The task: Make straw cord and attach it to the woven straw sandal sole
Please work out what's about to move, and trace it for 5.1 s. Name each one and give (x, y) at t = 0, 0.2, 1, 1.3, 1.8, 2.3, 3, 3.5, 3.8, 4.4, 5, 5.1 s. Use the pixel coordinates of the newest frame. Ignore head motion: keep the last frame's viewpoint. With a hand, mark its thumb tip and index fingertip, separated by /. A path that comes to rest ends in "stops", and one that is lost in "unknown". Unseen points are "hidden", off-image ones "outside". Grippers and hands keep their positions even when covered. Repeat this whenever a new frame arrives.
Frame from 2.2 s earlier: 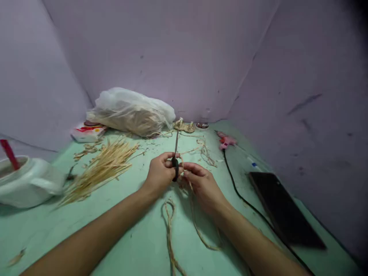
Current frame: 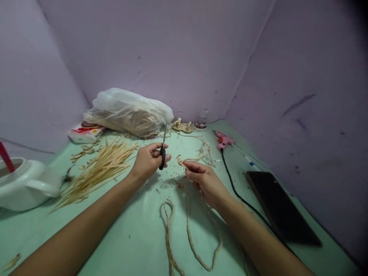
black-handled scissors: (163, 150) (168, 162) (144, 148) (145, 147) (152, 148) (150, 144) (161, 150) (168, 155) (170, 155) (159, 148) (169, 157) (165, 156)
twisted straw cord: (185, 167) (174, 187) (178, 177) (173, 185) (167, 183) (175, 177) (188, 165) (181, 175) (175, 184) (173, 175) (175, 175) (179, 170)
left hand: (174, 157)/(168, 148) (179, 165)/(175, 164) (151, 149)/(146, 141) (152, 149)/(147, 140) (162, 148)/(152, 138) (157, 147)/(151, 137) (164, 160)/(165, 151) (177, 158)/(173, 152) (173, 162)/(174, 155) (172, 155)/(162, 147) (175, 164)/(171, 157) (173, 161)/(169, 155)
right hand: (184, 172)/(180, 164) (173, 189)/(176, 197) (176, 178)/(178, 189) (170, 188)/(172, 197) (168, 185)/(167, 181) (174, 183)/(174, 182) (189, 170)/(188, 165) (186, 178)/(179, 174) (174, 188)/(172, 184) (172, 180)/(169, 183) (174, 178)/(170, 182) (178, 172)/(174, 173)

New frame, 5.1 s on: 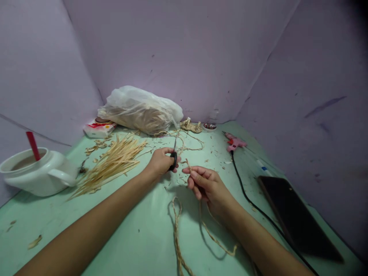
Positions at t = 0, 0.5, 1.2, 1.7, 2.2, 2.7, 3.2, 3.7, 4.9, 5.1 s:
black-handled scissors: (174, 154) (185, 165) (187, 164) (184, 164) (184, 165) (185, 161) (173, 155) (171, 150) (187, 164) (186, 166)
twisted straw cord: (189, 169) (203, 166) (203, 165) (201, 162) (201, 163) (201, 162) (186, 172) (186, 183) (204, 163) (203, 164)
left hand: (182, 159)/(178, 154) (179, 172)/(186, 157) (175, 172)/(188, 165) (176, 170)/(187, 156) (176, 172)/(188, 161) (176, 170)/(187, 168) (183, 157)/(180, 154) (181, 159)/(176, 146) (176, 172)/(186, 158) (176, 173)/(186, 159)
right hand: (189, 171)/(183, 172) (199, 162)/(199, 169) (199, 162)/(196, 170) (200, 163)/(195, 160) (199, 165)/(196, 164) (200, 164)/(194, 160) (187, 179)/(180, 176) (184, 179)/(178, 181) (202, 168)/(199, 166) (202, 169)/(198, 167)

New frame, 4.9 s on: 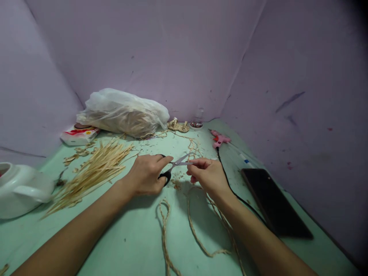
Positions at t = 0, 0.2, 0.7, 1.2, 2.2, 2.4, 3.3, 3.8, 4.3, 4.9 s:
black-handled scissors: (173, 166) (173, 167) (170, 162) (162, 153) (164, 157) (168, 157) (167, 154) (160, 155) (162, 154) (164, 151)
twisted straw cord: (189, 163) (188, 164) (187, 163) (185, 165) (173, 174) (185, 164) (187, 163) (173, 180) (164, 199) (164, 200)
left hand: (163, 175)/(173, 160) (163, 175)/(173, 160) (161, 171)/(172, 164) (170, 162)/(167, 151) (173, 163)/(169, 155) (164, 170)/(169, 157) (164, 166)/(170, 157) (166, 157)/(166, 153) unknown
right hand: (188, 168)/(184, 166) (187, 169)/(183, 167) (186, 167)/(184, 167) (183, 169)/(181, 169) (171, 176)/(173, 177) (182, 166)/(185, 167) (183, 164)/(186, 166) (168, 179)/(168, 183) (161, 204)/(164, 210) (158, 194)/(161, 186)

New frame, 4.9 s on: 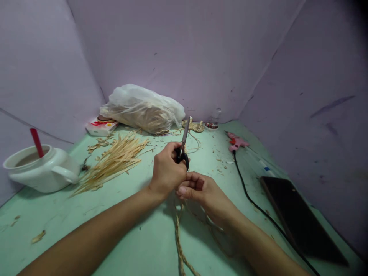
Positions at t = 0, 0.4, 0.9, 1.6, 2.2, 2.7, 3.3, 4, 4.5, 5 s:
black-handled scissors: (182, 148) (176, 147) (181, 152) (185, 167) (180, 154) (183, 163) (184, 163) (181, 153) (174, 149) (179, 151)
twisted straw cord: (181, 195) (190, 171) (199, 169) (202, 171) (202, 168) (206, 164) (205, 160) (199, 166) (189, 172) (200, 163)
left hand: (186, 161)/(184, 148) (187, 155)/(179, 146) (181, 163)/(184, 157) (175, 175)/(184, 172) (177, 165)/(183, 161) (173, 170)/(182, 160) (172, 169)/(181, 163) (178, 163)/(183, 160) (183, 155)/(178, 146) (185, 162)/(183, 152)
right hand: (177, 189)/(178, 181) (185, 173)/(183, 173) (195, 167)/(192, 164) (194, 167)/(193, 167) (198, 168)/(198, 159) (202, 167)/(203, 157) (208, 165)/(209, 151) (202, 171)/(197, 165) (186, 173)/(188, 180) (200, 162)/(197, 165)

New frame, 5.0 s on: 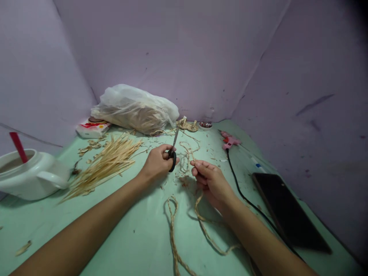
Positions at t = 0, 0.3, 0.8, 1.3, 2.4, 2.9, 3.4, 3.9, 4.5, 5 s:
black-handled scissors: (173, 151) (183, 164) (182, 164) (178, 151) (183, 164) (181, 165) (172, 150) (170, 151) (146, 135) hidden
twisted straw cord: (193, 163) (198, 160) (198, 161) (194, 162) (197, 167) (196, 164) (195, 163) (181, 185) (230, 144) (205, 165)
left hand: (179, 162)/(177, 152) (175, 173)/(185, 159) (172, 172)/(183, 167) (180, 164)/(182, 155) (174, 172)/(183, 157) (171, 175)/(185, 163) (177, 159)/(176, 148) (170, 160)/(170, 150) (148, 143)/(148, 134) unknown
right hand: (193, 162)/(190, 165) (198, 159)/(197, 163) (197, 159)/(194, 162) (194, 161)/(191, 165) (194, 165)/(194, 165) (193, 165)/(193, 166) (192, 166)/(190, 160) (182, 196)/(176, 191) (241, 153)/(242, 150) (210, 171)/(208, 170)

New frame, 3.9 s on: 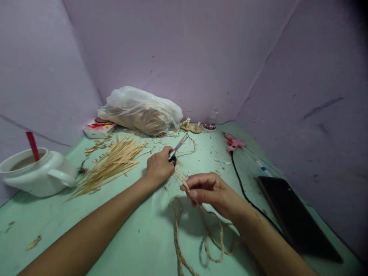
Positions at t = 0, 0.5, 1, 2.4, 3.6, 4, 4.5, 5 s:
black-handled scissors: (174, 152) (151, 136) hidden (187, 162) (184, 162) (185, 164) (186, 166) (188, 167)
twisted straw cord: (186, 186) (236, 146) (210, 167) (205, 160) (208, 156) (210, 155) (203, 162) (204, 163)
left hand: (174, 161)/(175, 151) (153, 143)/(153, 135) unknown
right hand: (188, 197)/(181, 191) (248, 155)/(249, 152) (216, 173)/(214, 172) (203, 160)/(201, 163) (208, 157)/(204, 157) (211, 156)/(206, 156) (201, 162)/(199, 166) (202, 163)/(198, 165)

